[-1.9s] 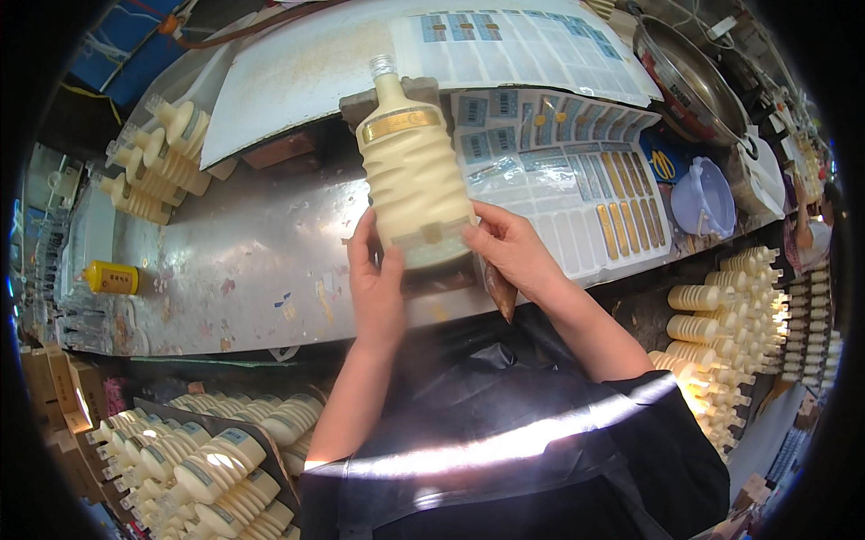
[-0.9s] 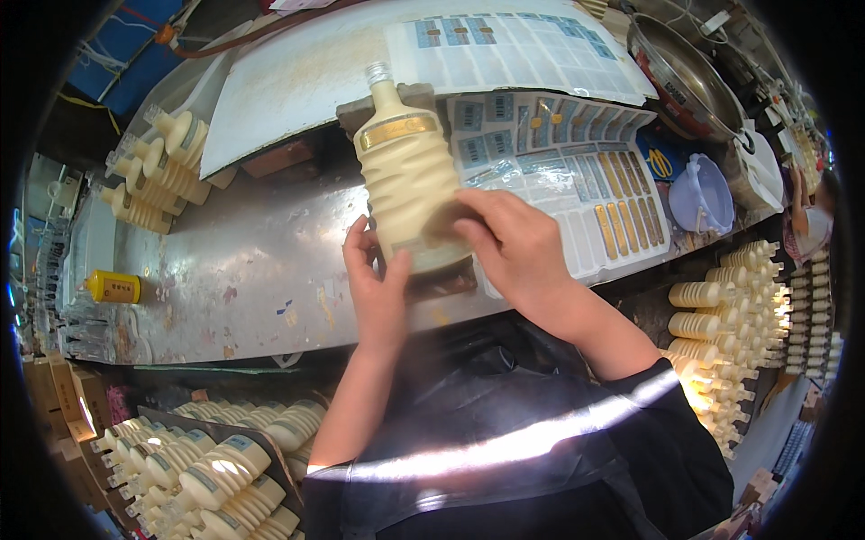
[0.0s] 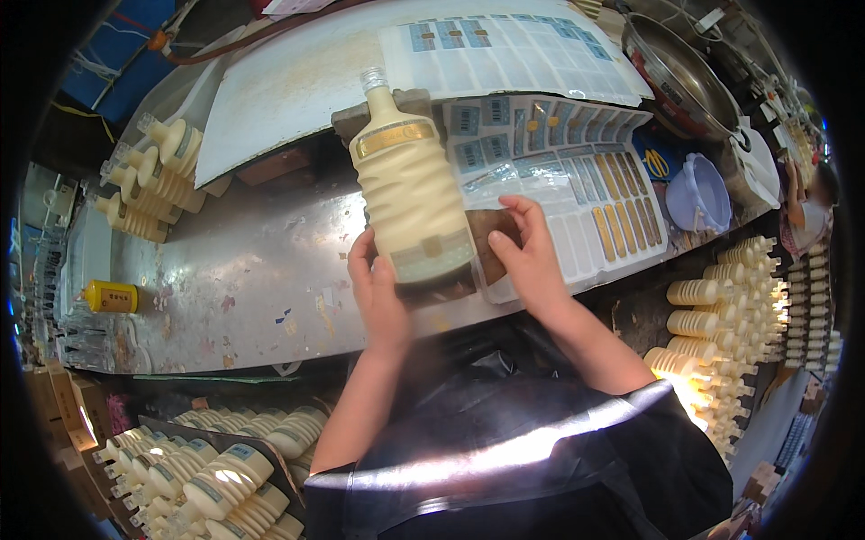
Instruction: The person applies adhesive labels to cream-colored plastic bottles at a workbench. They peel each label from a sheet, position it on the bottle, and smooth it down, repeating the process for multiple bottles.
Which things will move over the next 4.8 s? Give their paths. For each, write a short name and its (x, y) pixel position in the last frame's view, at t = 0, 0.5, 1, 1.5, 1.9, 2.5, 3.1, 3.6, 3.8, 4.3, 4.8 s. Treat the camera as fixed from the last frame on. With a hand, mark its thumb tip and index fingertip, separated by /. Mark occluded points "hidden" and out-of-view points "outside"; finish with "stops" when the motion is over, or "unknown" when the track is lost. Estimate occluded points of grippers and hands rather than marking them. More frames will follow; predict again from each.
flat brown scraper: (489, 240) (491, 287) (495, 218) (477, 231) (461, 241) (437, 257) (484, 264) (478, 263) (489, 238) hidden hidden
left hand: (366, 258)/(369, 228) (391, 254)/(367, 226) (425, 269)/(378, 233) (432, 268)/(393, 230) (438, 267)/(394, 231) (429, 278)/(383, 235) (388, 255)/(365, 228) (395, 253)/(368, 228) (381, 253)/(368, 227) (382, 251)/(379, 232) (360, 255)/(379, 234)
right hand: (495, 232)/(498, 200) (463, 237)/(448, 224) (505, 217)/(495, 207) (458, 309)/(432, 292) (465, 304)/(434, 287) (445, 269)/(451, 243) (487, 251)/(490, 234) (481, 250)/(484, 230) (495, 233)/(500, 214) (443, 313)/(415, 290) (397, 323)/(385, 314)

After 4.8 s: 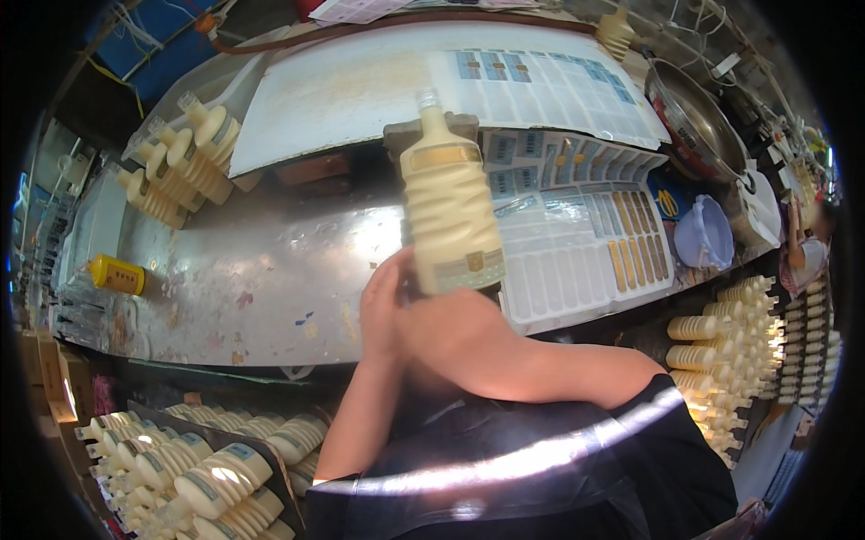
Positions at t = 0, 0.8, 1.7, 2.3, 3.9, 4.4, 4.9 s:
cream ribbed plastic bottle: (450, 208) (442, 213) (444, 211) (440, 210) (145, 244) stops
cream ribbed plastic bottle: hidden hidden hidden hidden hidden (687, 377) (672, 397)
flat brown scraper: hidden (515, 280) (484, 287) (488, 203) (617, 229) hidden hidden
left hand: (391, 266)/(410, 248) (423, 266)/(404, 237) (414, 260)/(398, 236) (381, 162)/(394, 152) (118, 224)/(111, 237) unknown
right hand: (428, 334)/(417, 323) (524, 268)/(528, 252) (491, 280)/(492, 255) (504, 194)/(509, 171) (623, 222)/(618, 202) (713, 312)/(706, 321) (688, 407)/(696, 408)

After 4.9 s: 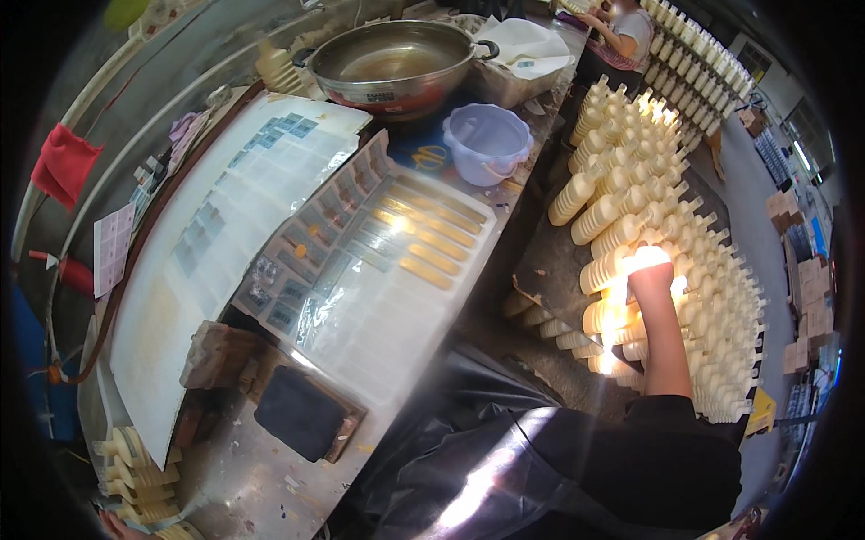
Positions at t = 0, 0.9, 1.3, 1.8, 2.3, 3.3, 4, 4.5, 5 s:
cream ribbed plastic bottle: (608, 271) (584, 317) (348, 390) (267, 378) (263, 393) stops
flat brown scraper: hidden (643, 324) (410, 306) (352, 390) (470, 328) (465, 378) (333, 387) (298, 377) (296, 387)
gold strip label: (424, 273) (424, 273) (424, 273) (424, 273) (424, 273) (399, 337) (247, 382) (233, 372) (232, 376)
right hand: (629, 266)/(637, 258) (620, 292)/(622, 293) (321, 284)/(316, 254) (286, 383)/(278, 348) (435, 300)/(429, 294) (416, 341)/(404, 336) (263, 370)/(270, 373) (241, 351)/(251, 349) (243, 362)/(254, 354)

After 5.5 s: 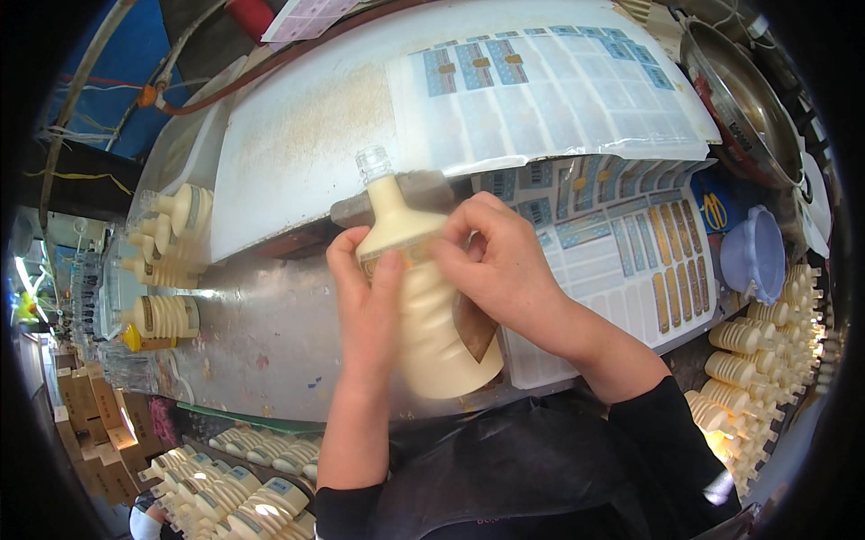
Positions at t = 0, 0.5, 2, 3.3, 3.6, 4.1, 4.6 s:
flat brown scraper: (474, 327) (497, 319) (491, 317) (511, 290) (490, 316) (482, 217) hidden
left hand: (389, 251)/(367, 230) (391, 252)/(370, 228) (395, 254)/(375, 231) (395, 254)/(376, 231) (397, 250)/(378, 228) (386, 246)/(380, 225) (360, 246)/(379, 225)
right hand: (440, 250)/(450, 243) (433, 240)/(438, 218) (436, 241)/(440, 223) (454, 215)/(444, 210) (430, 246)/(437, 220) (486, 208)/(478, 179) (452, 302)/(437, 287)

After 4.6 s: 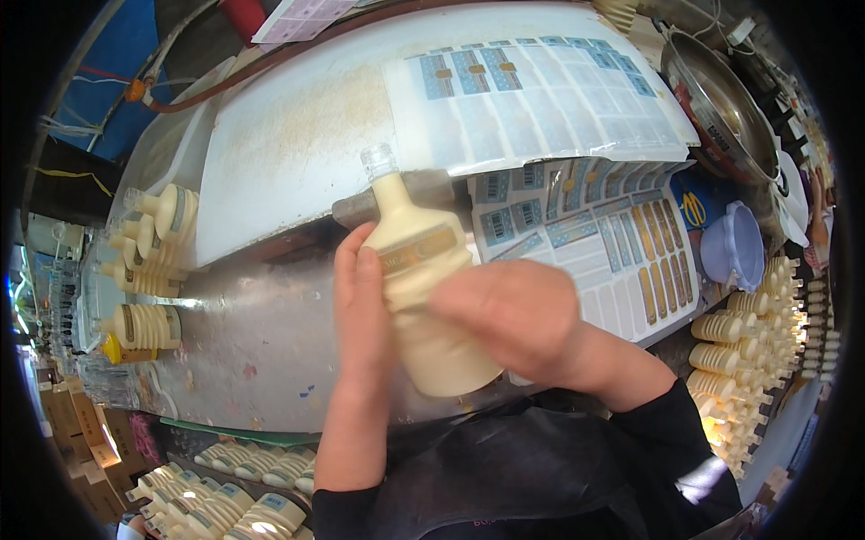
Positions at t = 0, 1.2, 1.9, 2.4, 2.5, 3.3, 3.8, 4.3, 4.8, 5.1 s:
flat brown scraper: hidden (486, 302) (486, 302) (496, 296) (498, 295) (493, 298) (484, 299) (479, 299) (442, 226) (456, 226)
left hand: (360, 246)/(376, 226) (372, 244)/(391, 232) (385, 239)/(392, 230) (331, 259)/(366, 236) (356, 255)/(368, 233) (374, 248)/(375, 232) (361, 245)/(374, 230) (374, 240)/(381, 230) (392, 245)/(376, 221) (408, 235)/(379, 221)
right hand: (463, 295)/(448, 281) (433, 238)/(443, 216) (431, 240)/(445, 215) (440, 235)/(448, 215) (442, 234)/(449, 214) (442, 233)/(447, 214) (431, 237)/(443, 214) (418, 241)/(445, 214) (457, 221)/(454, 186) (464, 222)/(468, 187)

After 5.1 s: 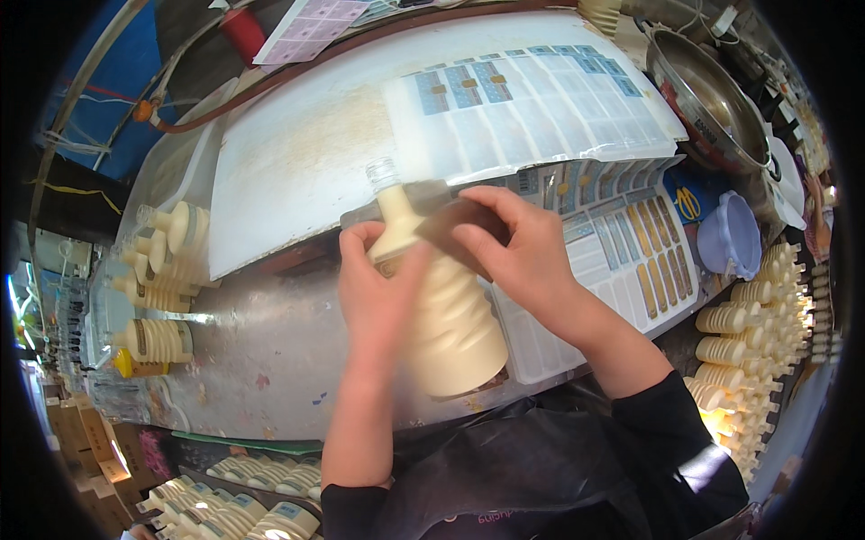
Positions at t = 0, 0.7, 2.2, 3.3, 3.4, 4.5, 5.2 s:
flat brown scraper: (457, 232) (455, 283) (495, 302) (505, 298) stops
gold strip label: (409, 258) (418, 255) (409, 260) (431, 251) stops
left hand: (412, 242)/(384, 231) (382, 249)/(388, 236) (348, 271)/(383, 247) (398, 258)/(395, 240) (407, 259)/(396, 239) (389, 247)/(397, 238) (386, 241)/(398, 233)
right hand: (464, 228)/(466, 195) (481, 273)/(479, 268) (449, 235)/(433, 226) (449, 240)/(451, 222) stops

